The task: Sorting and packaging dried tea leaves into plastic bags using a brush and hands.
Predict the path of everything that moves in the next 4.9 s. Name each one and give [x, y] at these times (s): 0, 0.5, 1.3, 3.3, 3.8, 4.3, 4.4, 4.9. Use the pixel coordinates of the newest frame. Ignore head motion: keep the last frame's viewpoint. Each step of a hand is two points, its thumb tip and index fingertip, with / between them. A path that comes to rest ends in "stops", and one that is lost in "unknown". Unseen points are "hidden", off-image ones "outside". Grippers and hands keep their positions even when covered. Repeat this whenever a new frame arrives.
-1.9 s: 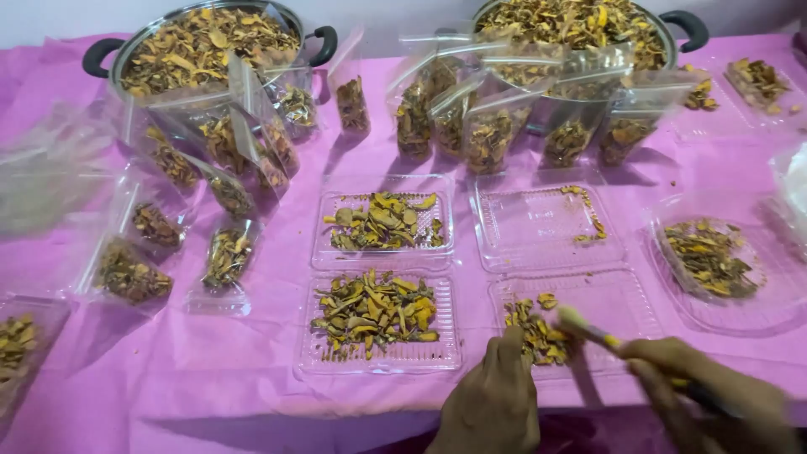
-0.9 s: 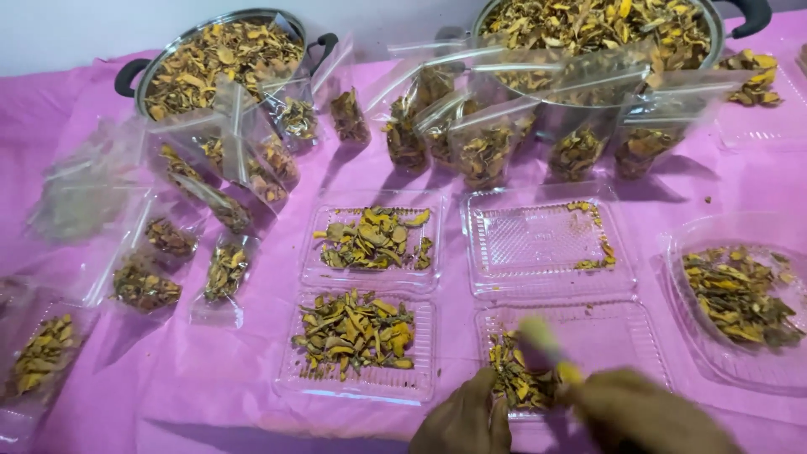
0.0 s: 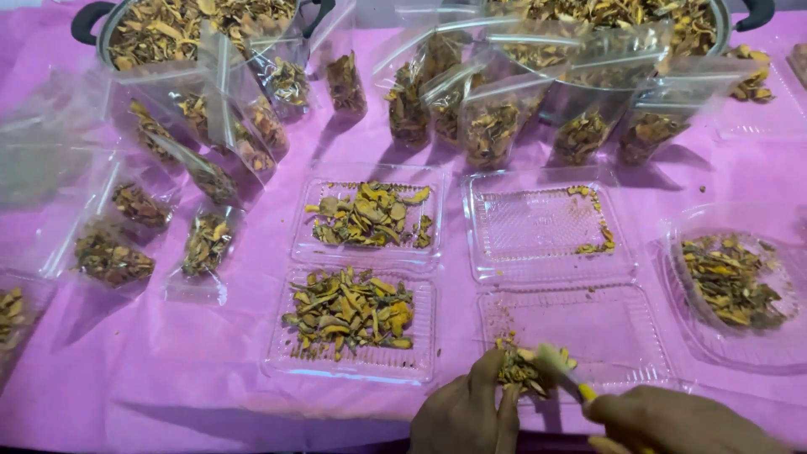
yellow-handled paintbrush: [588, 393] [668, 346] [665, 354] [614, 370] [594, 377] [626, 369] [676, 390] [648, 350]
handful of dried leaves: hidden hidden hidden [564, 307] [559, 314] [562, 324] [570, 335] [565, 339]
left hand: [514, 389]/[498, 351] [566, 399]/[550, 380] [540, 395]/[547, 375] [563, 299]/[573, 296] [567, 303]/[573, 305] [573, 311]/[578, 314] [574, 318]/[576, 322] [557, 340]/[563, 337]
right hand: outside/[597, 416] [726, 364]/[680, 355] [703, 367]/[668, 354] [605, 391]/[608, 408] [633, 420]/[608, 404] [674, 400]/[642, 394] [739, 411]/[690, 395] [731, 383]/[675, 357]

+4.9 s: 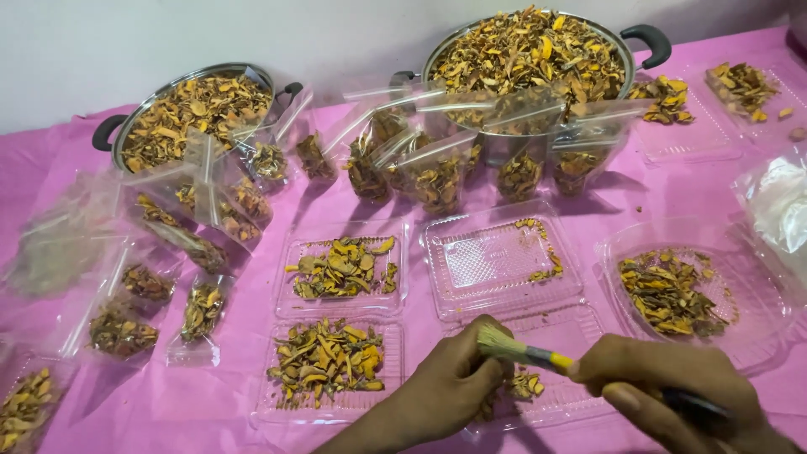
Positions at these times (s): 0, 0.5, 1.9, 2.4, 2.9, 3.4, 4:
yellow-handled paintbrush: [565, 366] [611, 350] [636, 396] [632, 394] [612, 383] [538, 420] [524, 411]
handful of dried leaves: [505, 363] [504, 367] [668, 274] hidden hidden hidden hidden
left hand: [507, 364]/[511, 361] [518, 368]/[510, 376] [676, 277]/[665, 281] [647, 290]/[686, 250] [494, 422]/[473, 373] [492, 437]/[472, 378] [482, 436]/[465, 379]
right hand: [628, 388]/[590, 370] [678, 375]/[621, 363] [676, 416]/[638, 398] [671, 412]/[640, 395] [643, 449]/[616, 405] [545, 441]/[542, 428] [546, 420]/[535, 424]

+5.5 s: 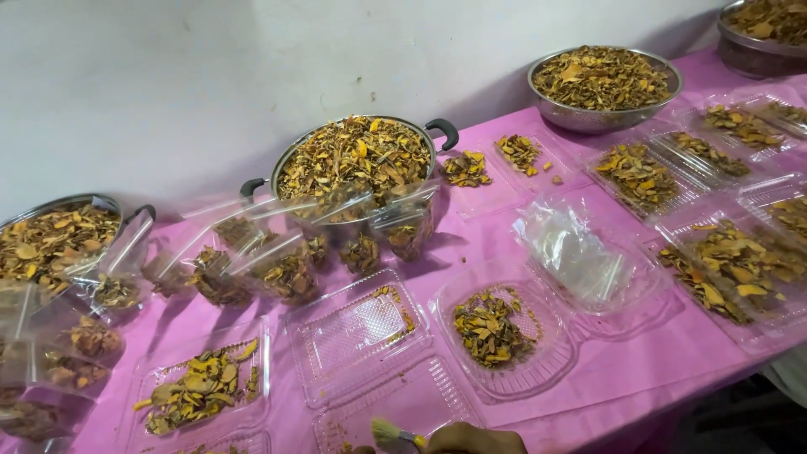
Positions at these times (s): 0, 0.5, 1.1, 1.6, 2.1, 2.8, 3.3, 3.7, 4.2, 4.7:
yellow-handled paintbrush: hidden [421, 441] [421, 436] [428, 431] [444, 417] [447, 434] [472, 439] [447, 436] stops
handful of dried leaves: hidden hidden hidden hidden [350, 411] [336, 412] [345, 415] [402, 336] hidden hidden

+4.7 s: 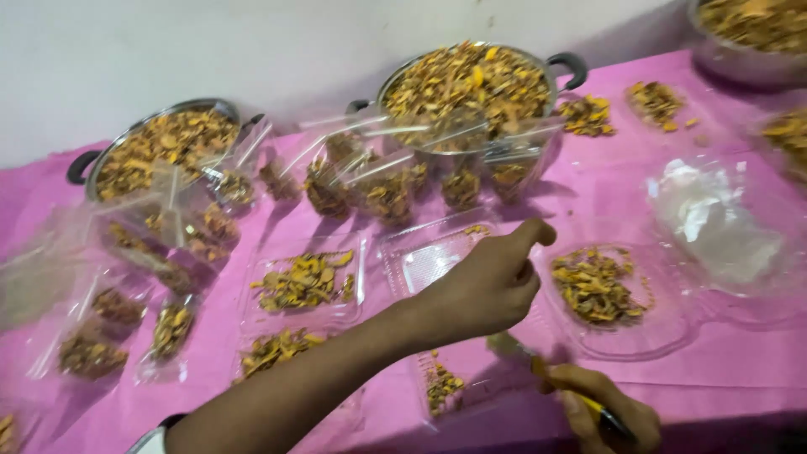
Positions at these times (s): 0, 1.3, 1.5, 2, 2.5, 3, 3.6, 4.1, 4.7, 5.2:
yellow-handled paintbrush: [547, 371] [490, 400] [495, 393] [511, 379] [516, 384] [484, 363] [575, 356] [585, 364] stops
left hand: [530, 276]/[554, 249] [417, 408]/[416, 362] [421, 403]/[418, 363] [419, 401]/[419, 367] [414, 404]/[421, 376] [419, 405]/[428, 386] [495, 394]/[478, 355] [500, 383]/[486, 371] [468, 387]/[486, 368] [596, 285]/[603, 282]
right hand: [569, 392]/[552, 373] [513, 405]/[504, 393] [521, 400]/[507, 391] [535, 389]/[519, 381] [540, 380]/[524, 376] [495, 372]/[486, 361] [606, 360]/[590, 349] [614, 366]/[600, 353] [609, 365]/[595, 358] [611, 365]/[604, 362]

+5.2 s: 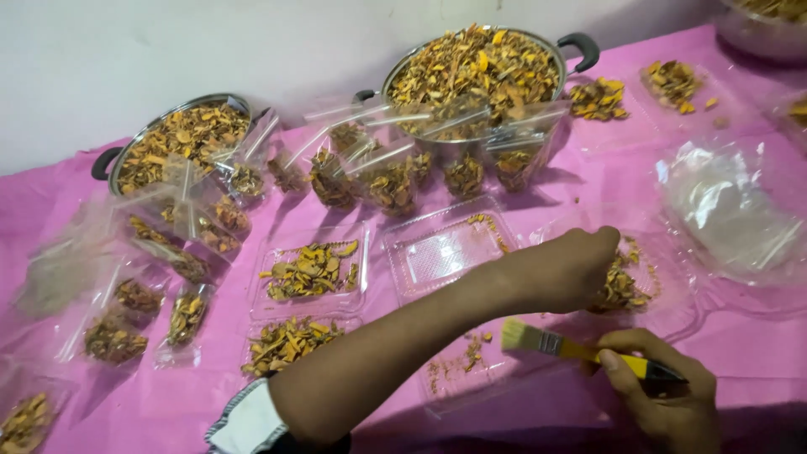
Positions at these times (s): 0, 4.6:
yellow-handled paintbrush: [579, 351] [452, 353]
right hand: [606, 354]/[600, 352] [700, 121]/[700, 120]

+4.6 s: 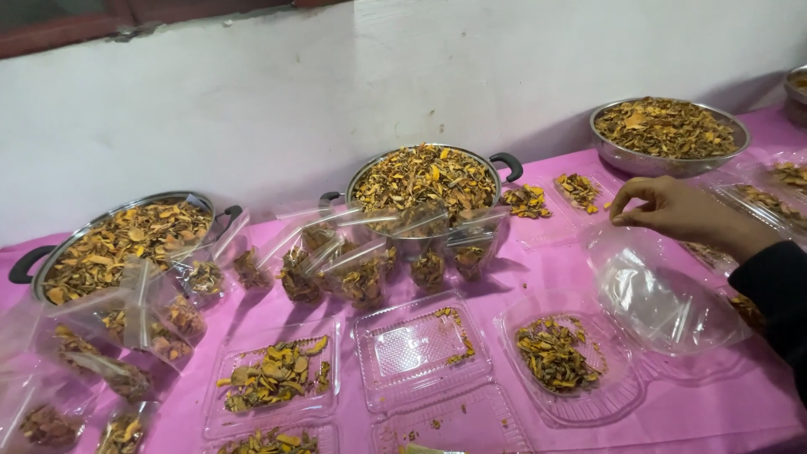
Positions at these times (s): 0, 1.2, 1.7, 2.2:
empty clear zip bag: [630, 262] [645, 254] [672, 172] [536, 334]
right hand: [615, 222]/[614, 221] [642, 220]/[649, 210] [728, 151]/[737, 142] [615, 307]/[597, 270]

